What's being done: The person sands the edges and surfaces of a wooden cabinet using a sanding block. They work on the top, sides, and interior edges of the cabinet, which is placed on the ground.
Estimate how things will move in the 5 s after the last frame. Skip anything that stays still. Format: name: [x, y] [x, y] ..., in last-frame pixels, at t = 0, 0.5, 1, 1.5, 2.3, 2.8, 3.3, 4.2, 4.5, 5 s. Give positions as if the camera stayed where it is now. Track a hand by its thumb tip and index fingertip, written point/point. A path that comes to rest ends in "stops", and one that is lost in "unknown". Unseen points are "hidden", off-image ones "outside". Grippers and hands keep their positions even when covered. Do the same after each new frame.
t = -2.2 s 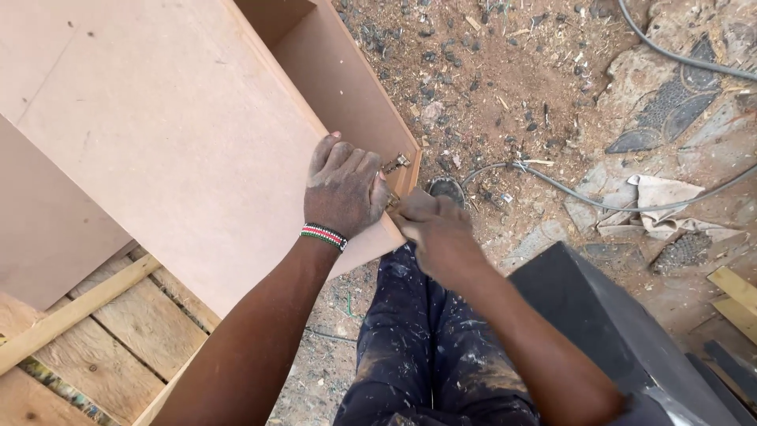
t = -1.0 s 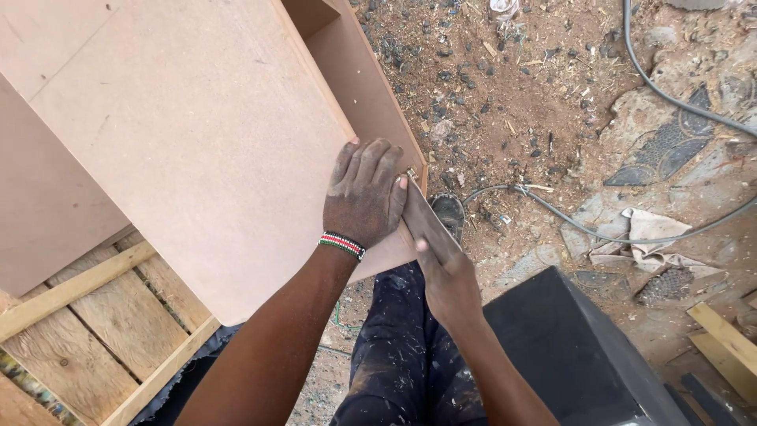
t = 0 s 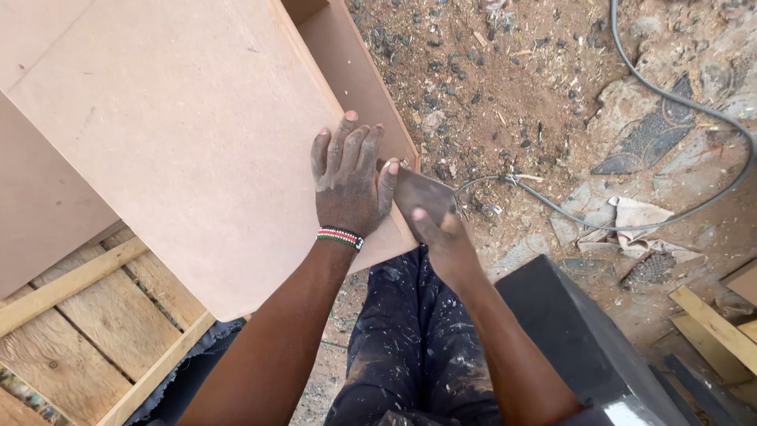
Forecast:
flat brown sanding block: [423, 201] [435, 211] [426, 204] [480, 243] [433, 245] [411, 230] [431, 231] [428, 245] [422, 238] [421, 228]
left hand: [401, 164]/[381, 130] [399, 166]/[380, 133] [392, 162]/[377, 133] [427, 253]/[403, 237] [421, 188]/[391, 204] [424, 185]/[397, 203] [420, 185]/[395, 200] stops
right hand: [414, 213]/[422, 220] [433, 228]/[434, 245] [426, 235]/[424, 247] [486, 264]/[491, 216] [442, 274]/[422, 236] [429, 265]/[407, 219] [431, 265]/[415, 238] [435, 258]/[412, 229] [432, 253]/[408, 219] [442, 248]/[407, 221]

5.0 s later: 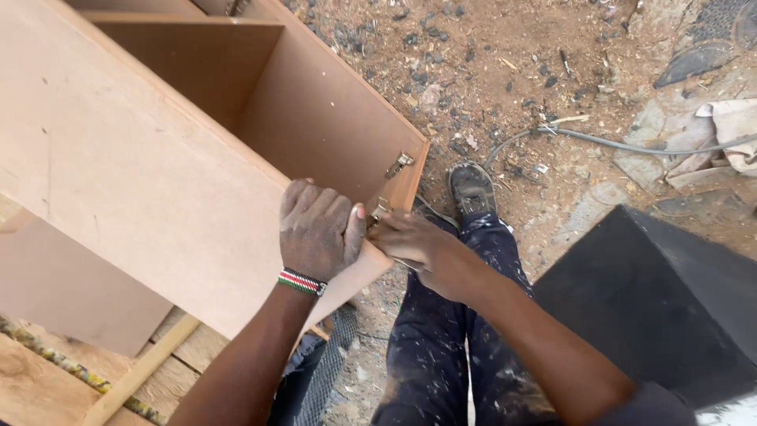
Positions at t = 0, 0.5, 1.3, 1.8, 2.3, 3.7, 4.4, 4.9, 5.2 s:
flat brown sanding block: [395, 245] [420, 264] [409, 232] [411, 247] [407, 230] [409, 233] [416, 213] [410, 226] [416, 204]
left hand: [364, 209]/[345, 226] [365, 210]/[346, 226] [366, 217]/[344, 220] [368, 214]/[347, 220] [361, 211]/[341, 225] [370, 207]/[384, 186] [388, 223]/[386, 217] [393, 234]/[387, 231] [387, 231]/[388, 228]
right hand: [427, 260]/[375, 243] [429, 278]/[389, 253] [421, 250]/[389, 235] [417, 280]/[393, 237] [393, 239]/[404, 213] [408, 264]/[417, 203] [415, 219]/[428, 195] [417, 240]/[430, 206] [415, 213]/[423, 192]

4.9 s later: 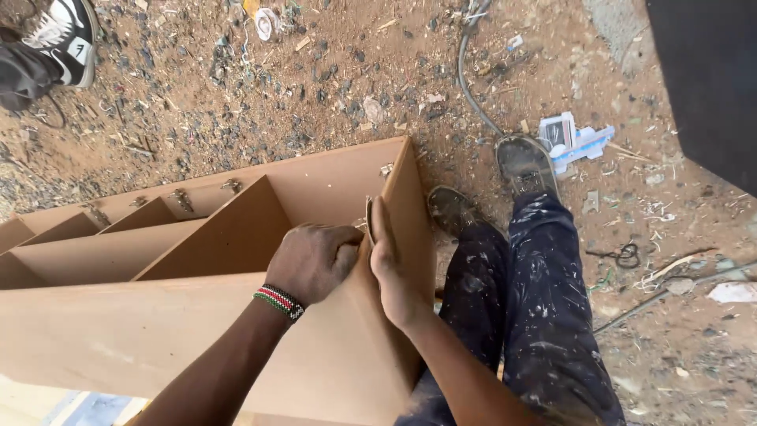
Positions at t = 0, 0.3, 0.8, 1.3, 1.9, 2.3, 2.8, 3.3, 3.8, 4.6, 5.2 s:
flat brown sanding block: [371, 222] [385, 198] [404, 229] [395, 256] [349, 231] hidden hidden hidden [351, 258] [377, 286] [377, 289]
left hand: [347, 244]/[357, 244] [343, 246]/[359, 240] [336, 244]/[357, 238] [336, 240]/[351, 235] [296, 222]/[306, 199] [288, 224]/[288, 196] [277, 227]/[283, 201] [284, 223]/[290, 203] [277, 223]/[285, 199] [293, 215]/[299, 215] [299, 211]/[303, 216]
right hand: [375, 229]/[383, 190] [381, 208]/[388, 183] [402, 207]/[405, 196] [378, 246]/[384, 235] [354, 235]/[349, 193] [352, 240]/[335, 198] [370, 220]/[352, 197] [359, 244]/[331, 218] [353, 274]/[330, 246] [390, 301]/[366, 249] [378, 296]/[361, 238]

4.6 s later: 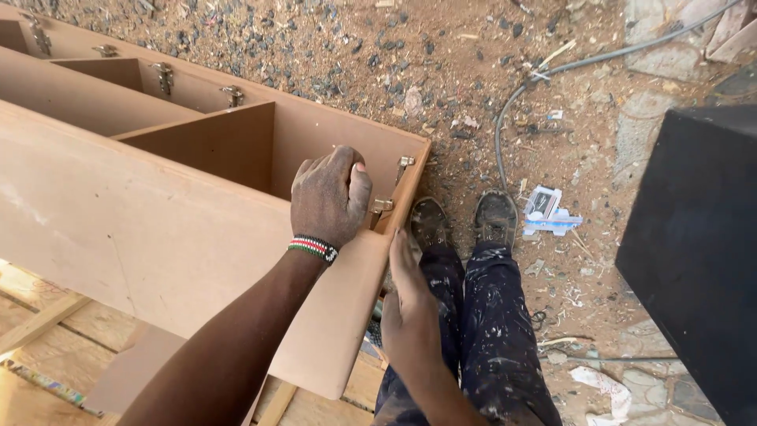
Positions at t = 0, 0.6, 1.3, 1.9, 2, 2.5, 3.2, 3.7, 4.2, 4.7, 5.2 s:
flat brown sanding block: [396, 263] [398, 265] [402, 257] [393, 259] [396, 264] [400, 230] [407, 226] [416, 206] [402, 245] [405, 270] [405, 246]
left hand: [357, 165]/[357, 167] [364, 164]/[359, 169] [361, 166]/[358, 169] [360, 164]/[356, 167] [360, 163]/[357, 168] [365, 165]/[363, 169] [366, 164]/[362, 169] [371, 167]/[366, 173] stops
right hand: [401, 280]/[402, 227] [399, 272]/[402, 215] [395, 272]/[404, 222] [390, 282]/[399, 223] [395, 280]/[400, 221] [400, 272]/[370, 251] [422, 242]/[387, 210] [415, 219]/[396, 186] [389, 264]/[399, 201] [394, 286]/[399, 204] [394, 275]/[397, 204]

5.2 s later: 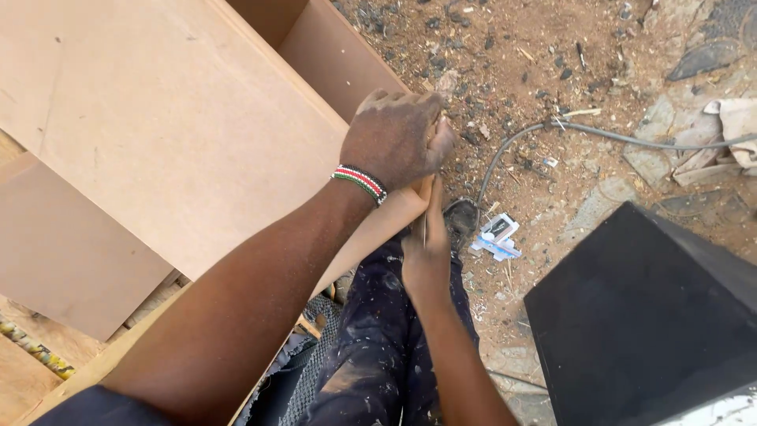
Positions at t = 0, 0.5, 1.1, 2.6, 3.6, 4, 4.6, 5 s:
flat brown sanding block: [427, 219] [436, 189] [417, 228] [441, 178] [442, 163] [444, 191] [461, 181] [476, 186]
left hand: [445, 127]/[432, 124] [437, 124]/[419, 129] [432, 124]/[413, 130] [411, 182]/[416, 189] [411, 183]/[405, 177] [404, 164]/[406, 169] [420, 176]/[405, 174] [430, 208]/[420, 218]
right hand: [405, 241]/[436, 176] [415, 213]/[442, 162] [413, 244]/[435, 180] [455, 181]/[447, 158] [454, 164]/[447, 142] [435, 191]/[430, 160] [466, 194]/[445, 175] [488, 189]/[505, 166]

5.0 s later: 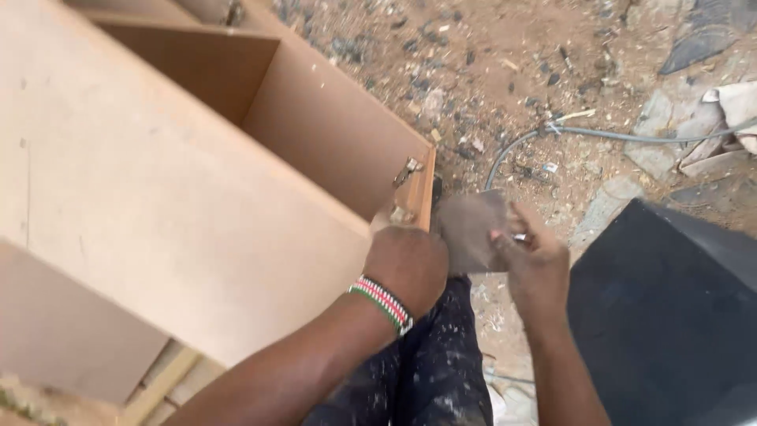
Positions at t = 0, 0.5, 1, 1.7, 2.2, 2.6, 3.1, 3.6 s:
flat brown sanding block: [475, 232] [495, 226] [470, 245] [460, 231] [476, 245] [466, 219] [441, 218] [431, 256]
left hand: [431, 262]/[422, 272] [395, 186]/[382, 193] [398, 167]/[384, 182] [395, 168]/[386, 175] [396, 164]/[385, 177] [395, 163]/[381, 179] [386, 164]/[369, 196] [379, 164]/[360, 195]
right hand: [488, 236]/[503, 207] [501, 240]/[464, 191] [487, 246]/[429, 239] [460, 235]/[424, 243] [468, 212]/[442, 221] [462, 224]/[433, 228] [421, 264]/[444, 205] [413, 276]/[444, 219]

